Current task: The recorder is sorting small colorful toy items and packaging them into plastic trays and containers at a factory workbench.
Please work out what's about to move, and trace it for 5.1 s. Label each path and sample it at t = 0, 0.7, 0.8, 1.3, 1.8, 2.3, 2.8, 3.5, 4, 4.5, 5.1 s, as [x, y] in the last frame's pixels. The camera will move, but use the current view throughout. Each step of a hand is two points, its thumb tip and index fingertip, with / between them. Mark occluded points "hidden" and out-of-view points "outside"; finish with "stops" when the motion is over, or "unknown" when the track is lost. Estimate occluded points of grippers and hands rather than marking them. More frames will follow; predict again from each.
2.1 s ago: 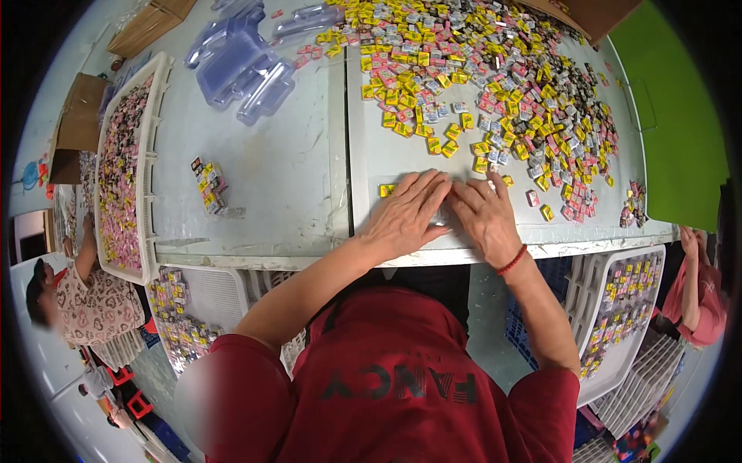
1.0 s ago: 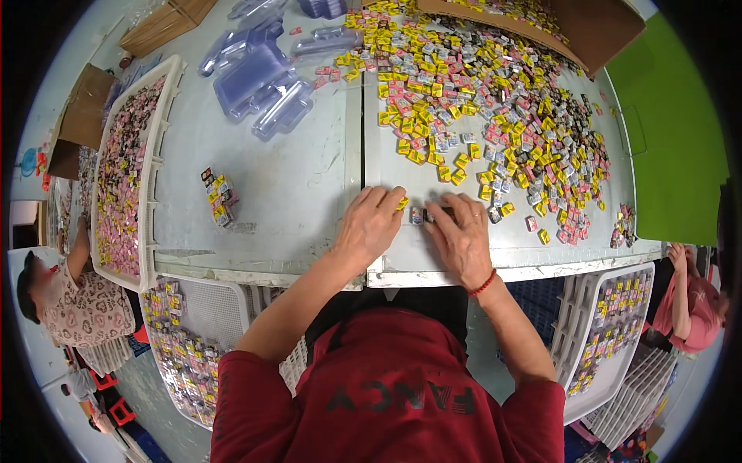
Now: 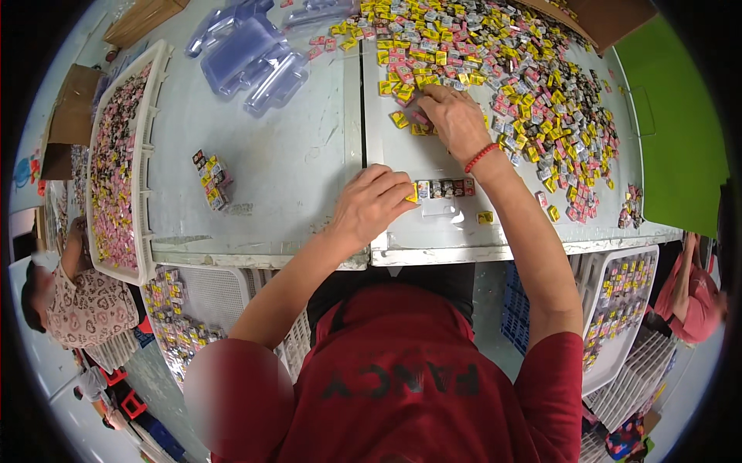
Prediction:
yellow wrapped eraser: hidden hidden hidden [462, 193] [379, 190] [396, 190] [399, 187] hidden hidden [407, 185] [407, 185]
pink wrapped eraser: hidden [417, 117] [417, 117] [417, 117] [417, 117] [417, 117] [417, 117] [417, 117] [417, 117] [421, 120] [470, 137]
left hand: [410, 205]/[408, 193] [430, 210]/[436, 188] [445, 219]/[459, 194] [451, 213]/[451, 185] [377, 190]/[379, 176] [389, 187]/[386, 179] [395, 184]/[393, 179] [401, 184]/[400, 176] [403, 188]/[402, 184] [398, 130]/[401, 117] [399, 141]/[398, 130]
right hand: [432, 111]/[423, 103] [475, 119]/[474, 105] [488, 153]/[487, 142] [465, 189]/[462, 174] [413, 201]/[415, 177] [418, 187]/[424, 164] [428, 189]/[427, 168] [431, 193]/[428, 176] [434, 196]/[432, 178] [429, 127]/[427, 116] [472, 141]/[468, 130]

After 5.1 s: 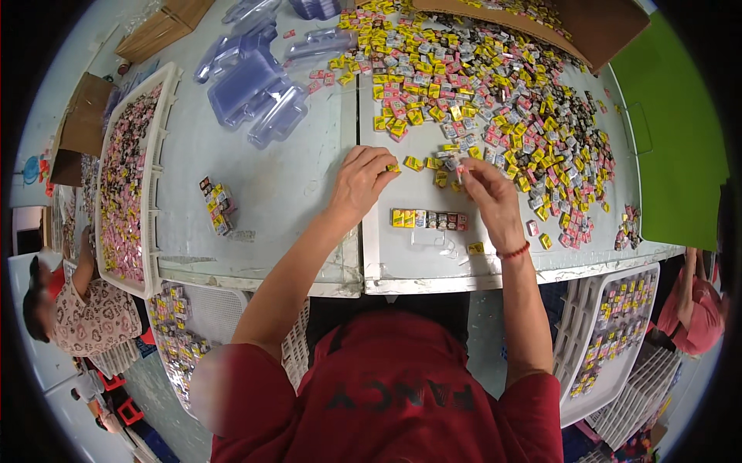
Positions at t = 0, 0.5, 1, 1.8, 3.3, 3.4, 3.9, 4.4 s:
pink wrapped eraser: [460, 170] [496, 194] hidden hidden [458, 238] [444, 241] [440, 230] [441, 230]
yellow wrapped eraser: [393, 168] [418, 162] [423, 140] hidden hidden hidden hidden [418, 231]
left hand: [394, 175]/[393, 164] [415, 169]/[416, 153] [428, 149]/[427, 137] [455, 152]/[447, 133] [425, 239]/[431, 225] [422, 249]/[429, 235] [421, 242]/[425, 229] [413, 243]/[416, 233]
right hand: [463, 175]/[459, 163] [493, 196]/[495, 186] [477, 179]/[477, 171] [493, 198]/[495, 192] [458, 247]/[466, 228] [447, 246]/[453, 229] [439, 245]/[441, 233] [441, 244]/[440, 234]

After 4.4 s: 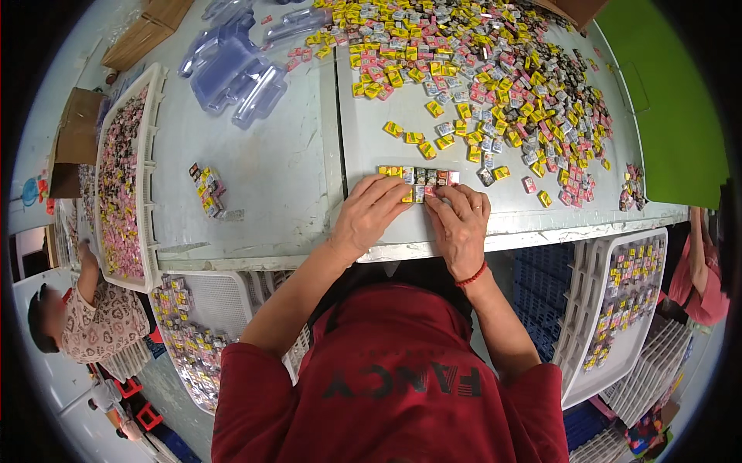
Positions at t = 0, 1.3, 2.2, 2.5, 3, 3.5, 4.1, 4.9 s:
clear plastic blister tray: [417, 182] [423, 184] [382, 179] [211, 186] [211, 182] [203, 188] stops
clear plastic blister tray: hidden hidden hidden hidden hidden [266, 95] [270, 95] [244, 102]
yellow wrapped eraser: [395, 172] [404, 191] [375, 200] [222, 202] [221, 194] [214, 202] hidden hidden
yellow wrapped eraser: [384, 171] [395, 199] [372, 210] [226, 209] [225, 202] [217, 210] hidden hidden
yellow wrapped eraser: [407, 194] [424, 196] [405, 189] [233, 182] [227, 177] [220, 186] hidden hidden
left hand: [403, 208]/[404, 196] [409, 172]/[404, 162] [367, 171]/[364, 173] [209, 187]/[217, 189] [204, 184]/[209, 186] [281, 105]/[271, 100] [286, 107]/[275, 109] [247, 99]/[244, 97]
right hand: [432, 207]/[430, 196] [456, 183]/[458, 166] [441, 208]/[442, 186] [407, 208]/[401, 188] [412, 213]/[404, 192] [398, 218]/[394, 201] [389, 220]/[386, 202] [389, 217]/[390, 198]

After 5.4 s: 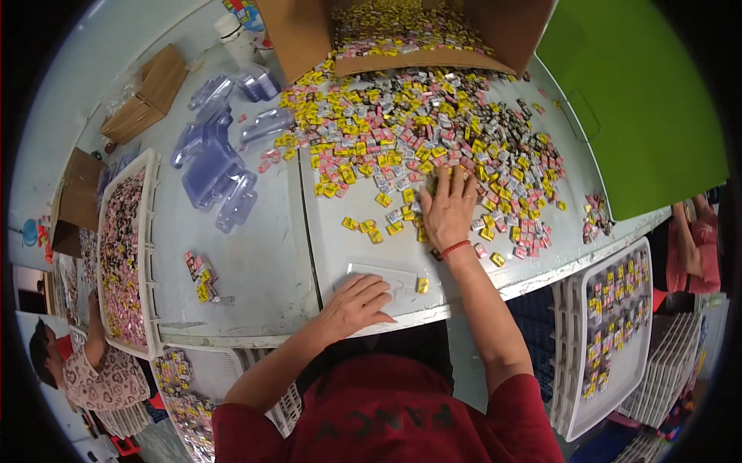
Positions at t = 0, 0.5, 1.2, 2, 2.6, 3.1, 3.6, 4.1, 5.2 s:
black wrapped eraser: hidden hidden hidden hidden [383, 177] [358, 214] [327, 260] [362, 265] [348, 273]
pink wrapped eraser: hidden hidden hidden hidden hidden hidden [393, 233] [385, 262] [371, 271]
left hand: [385, 314]/[387, 295] [391, 213]/[394, 193] [403, 308]/[409, 269] [368, 209]/[368, 192] [389, 187]/[386, 176] [358, 193]/[353, 182] [341, 265]/[337, 244] [373, 274]/[372, 262] [360, 236]/[358, 225]
right hand: [426, 190]/[448, 166] [396, 188]/[400, 167] [392, 172]/[403, 153] [467, 202]/[466, 191] [431, 194]/[429, 185] [392, 223]/[386, 208] [396, 239]/[397, 228] [389, 268]/[390, 257] [380, 226]/[377, 219]

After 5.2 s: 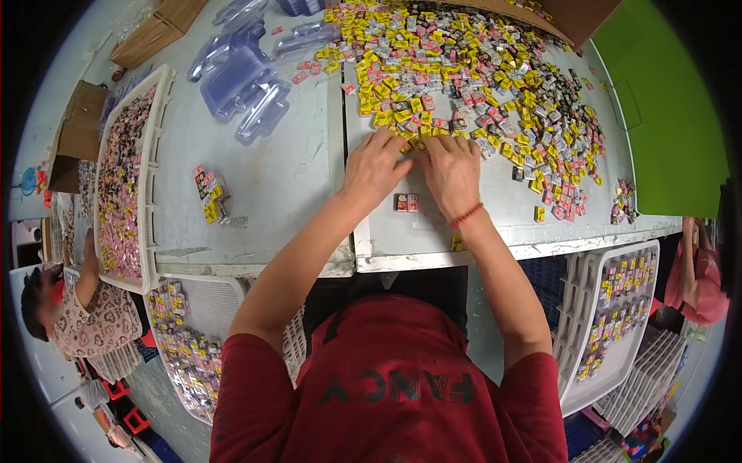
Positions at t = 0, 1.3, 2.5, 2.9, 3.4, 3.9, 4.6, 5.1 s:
pink wrapped eraser: [412, 203] [412, 203] hidden hidden hidden [400, 194] [398, 196] hidden
yellow wrapped eraser: [405, 146] [420, 200] hidden hidden hidden [410, 197] [409, 200] hidden
yellow wrapped eraser: [420, 145] [432, 202] hidden hidden hidden [424, 200] [421, 203] hidden
silver wrapped eraser: hidden hidden hidden hidden hidden [488, 144] [469, 212] [466, 214]
left hand: [401, 161]/[400, 149] [397, 178]/[398, 167] [436, 213]/[438, 200] [430, 216]/[431, 206] [424, 214]/[426, 202] [415, 212]/[415, 182] [408, 226]/[411, 178] [439, 217]/[442, 207]
right hand: [425, 154]/[424, 146] [438, 189]/[440, 184] [457, 211]/[457, 197] [446, 219]/[447, 206] [463, 212]/[462, 197] [487, 152]/[490, 141] [472, 218]/[473, 203] [468, 221]/[472, 205]

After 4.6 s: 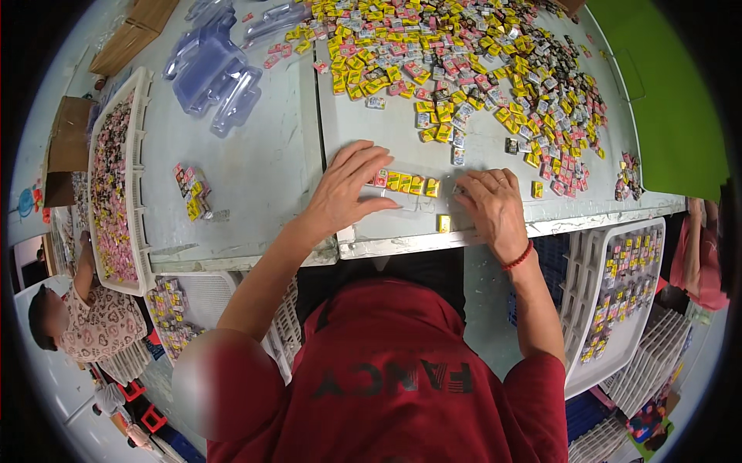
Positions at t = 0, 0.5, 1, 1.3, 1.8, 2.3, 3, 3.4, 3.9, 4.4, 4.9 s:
silver wrapped eraser: [459, 190] [456, 192] [453, 189] [466, 185] [490, 186] [487, 188] [436, 188] stops
black wrapped eraser: [511, 146] [511, 146] [511, 146] [511, 146] [484, 140] [451, 133] [425, 189] stops
yellow wrapped eraser: [443, 223] [443, 223] [443, 223] [443, 223] [443, 223] [443, 223] [443, 223] [441, 224] [440, 224] [474, 183] [473, 182]
left hand: [394, 208]/[393, 157] [427, 196]/[429, 186] [421, 196]/[432, 187] [423, 181]/[427, 172] [502, 156]/[506, 147] [450, 150]/[449, 135] [417, 201]/[422, 188] [414, 212]/[422, 194] [436, 144]/[445, 127] [444, 171]/[444, 155] [456, 173]/[463, 160]
right hand: [463, 197]/[463, 181] [459, 199]/[462, 183] [456, 196]/[460, 182] [468, 193]/[474, 179] [493, 197]/[497, 184] [492, 197]/[498, 184] [440, 202]/[442, 193] [439, 206]/[439, 190] [449, 218]/[457, 201] [470, 195]/[484, 176] [475, 195]/[478, 178]

